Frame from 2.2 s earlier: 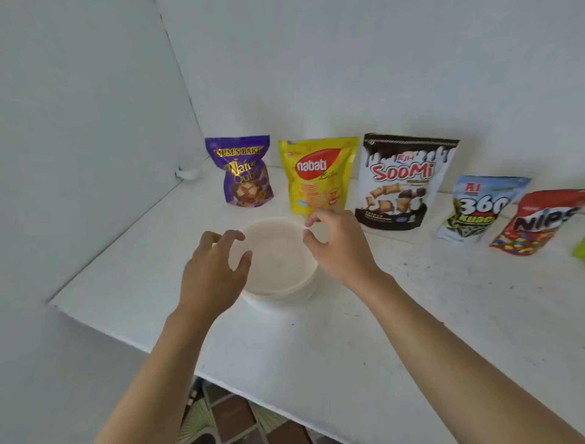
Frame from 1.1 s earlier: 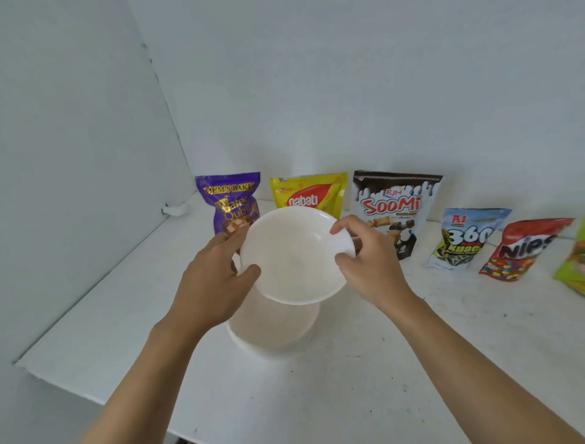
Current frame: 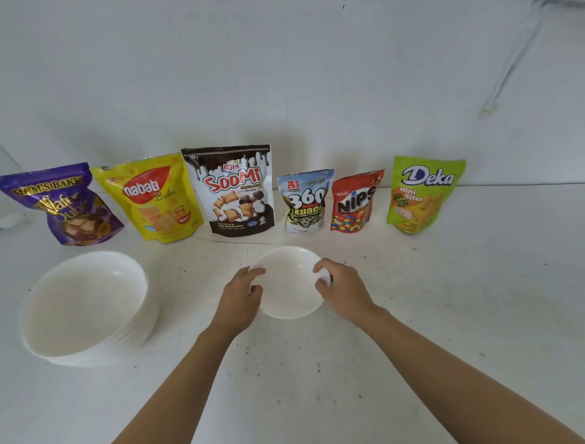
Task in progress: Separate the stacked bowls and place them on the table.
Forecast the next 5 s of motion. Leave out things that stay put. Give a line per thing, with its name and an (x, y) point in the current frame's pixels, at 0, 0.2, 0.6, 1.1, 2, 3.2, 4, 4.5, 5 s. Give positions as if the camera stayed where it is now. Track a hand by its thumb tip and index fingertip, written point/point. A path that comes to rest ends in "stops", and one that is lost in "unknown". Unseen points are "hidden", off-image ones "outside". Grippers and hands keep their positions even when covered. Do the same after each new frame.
small white bowl: (289, 282) (286, 282) (277, 278) stops
small white bowl: (86, 304) (86, 304) (86, 304) (86, 304) (66, 290) (324, 234) (360, 281) (358, 277) (354, 278)
left hand: (256, 284)/(264, 269) (255, 267)/(257, 253) (128, 249)/(130, 238) (45, 312)/(63, 288) (22, 295)/(51, 271) (276, 240)/(298, 220) (329, 282)/(338, 267) (330, 274)/(335, 257) (261, 239)/(267, 236)
right hand: (317, 281)/(314, 270) (300, 268)/(304, 249) (197, 240)/(193, 237) (124, 288)/(121, 275) (111, 271)/(101, 259) (362, 222)/(345, 209) (394, 266)/(378, 256) (387, 267)/(378, 252) (334, 233)/(333, 232)

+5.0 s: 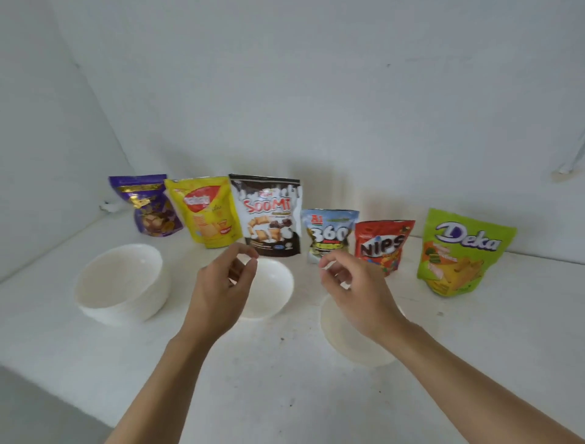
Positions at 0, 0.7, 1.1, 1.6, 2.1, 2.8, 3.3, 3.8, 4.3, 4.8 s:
small white bowl: (120, 276) (120, 276) (120, 279) (120, 276) (120, 250) (245, 259) (402, 300) (483, 339) (476, 355) (443, 345)
left hand: (253, 261)/(258, 260) (84, 276)/(91, 265) (88, 289)/(93, 266) (85, 283)/(95, 262) (82, 253)/(91, 238) (211, 253)/(228, 239) (356, 286)/(374, 262) (439, 330)/(446, 299) (440, 351)/(443, 320) (409, 341)/(413, 313)
right hand: (321, 272)/(319, 271) (135, 269)/(135, 262) (149, 276)/(153, 256) (144, 272)/(150, 255) (152, 246)/(153, 229) (283, 259)/(276, 244) (449, 307)/(436, 284) (527, 340)/(508, 311) (519, 363)/(501, 332) (487, 356)/(472, 322)

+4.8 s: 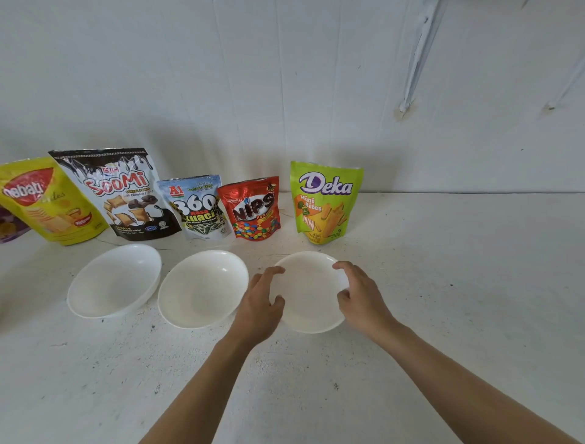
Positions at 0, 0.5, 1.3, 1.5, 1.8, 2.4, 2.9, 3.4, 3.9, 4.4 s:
small white bowl: (309, 291) (306, 292) (299, 292) stops
large white bowl: outside outside outside outside outside outside outside outside outside (21, 277)
left hand: (279, 296)/(283, 268) (277, 295)/(283, 275) (246, 297)/(249, 286) (248, 299)/(251, 289) (220, 275)/(224, 270) outside outside outside outside outside
right hand: (346, 291)/(335, 264) (339, 292)/(329, 274) (314, 292)/(310, 272) (312, 295)/(307, 274) (292, 276)/(287, 260) outside outside outside outside (71, 259)/(60, 242)

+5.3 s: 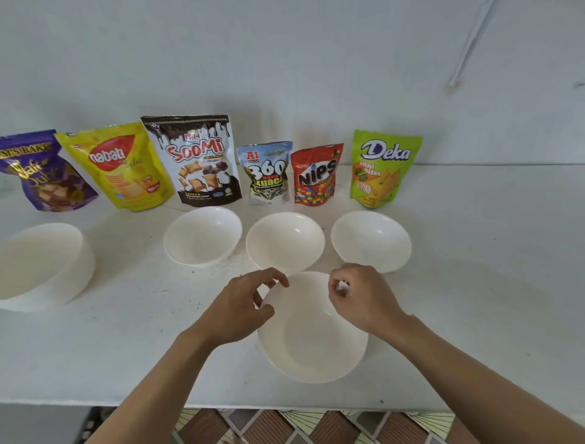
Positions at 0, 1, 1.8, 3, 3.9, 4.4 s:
large white bowl: (313, 326) (390, 320) (398, 312) stops
left hand: (269, 308)/(288, 287) (349, 294)/(372, 281) (352, 265)/(360, 257) outside outside outside
right hand: (334, 292)/(334, 300) (417, 297)/(410, 292) (400, 278)/(404, 274) (57, 242)/(57, 233) (80, 248)/(61, 249) (88, 247)/(71, 240)

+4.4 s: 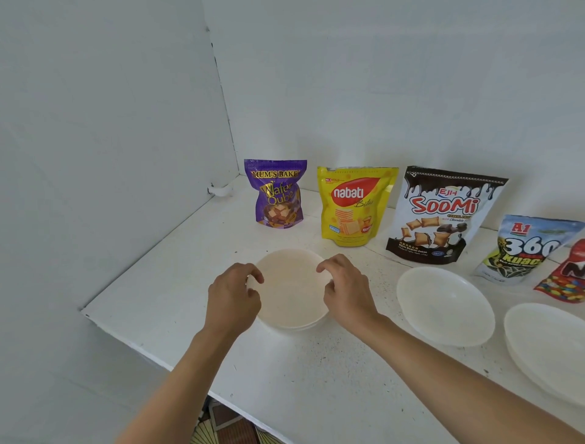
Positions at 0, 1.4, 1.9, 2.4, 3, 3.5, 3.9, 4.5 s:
small white bowl: (549, 350) (549, 350) (549, 350) (549, 350) (549, 350) (549, 350) (565, 340) (562, 338)
large white bowl: (290, 288) (297, 271) (389, 287) (542, 402) outside outside stops
left hand: (246, 293)/(262, 282) (255, 267)/(269, 246) (331, 268)/(359, 242) (457, 351)/(503, 333) (547, 412)/outside (543, 367)/(539, 361) (535, 357)/(532, 348) (516, 346)/(513, 336)
right hand: (335, 283)/(318, 270) (344, 252)/(330, 239) (436, 277)/(422, 258) outside/(554, 357) outside outside outside outside

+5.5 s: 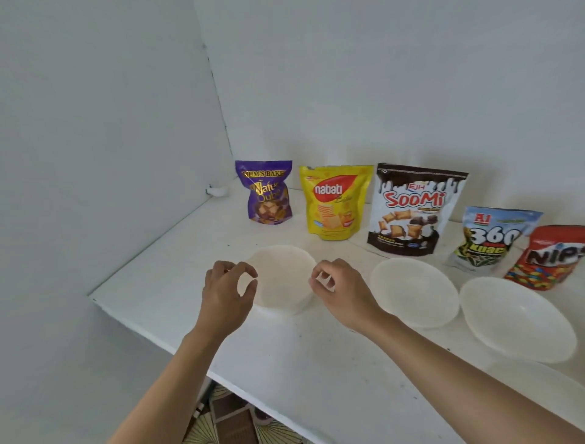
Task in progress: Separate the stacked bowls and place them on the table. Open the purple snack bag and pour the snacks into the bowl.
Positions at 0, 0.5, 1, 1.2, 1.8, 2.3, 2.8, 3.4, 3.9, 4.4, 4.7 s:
large white bowl: (279, 278) (287, 287) (337, 335) (365, 361) (400, 379) (402, 381) (405, 369) (405, 369) hidden hidden hidden
left hand: (254, 283)/(255, 275) (262, 302)/(263, 275) (300, 336)/(321, 302) (322, 336)/(345, 322) (354, 345)/(383, 333) (354, 347)/(389, 333) (376, 290)/(389, 285) (276, 224)/(278, 228) (240, 173)/(239, 168) (251, 169)/(252, 161) (243, 176)/(249, 172)
right hand: (310, 279)/(313, 281) (312, 297)/(311, 274) (373, 342)/(358, 304) (407, 348)/(388, 319) (453, 371)/(429, 344) (453, 370)/(431, 342) (438, 332)/(426, 313) (329, 238)/(329, 239) (275, 172)/(275, 170) (266, 171)/(266, 159) (266, 175)/(262, 168)

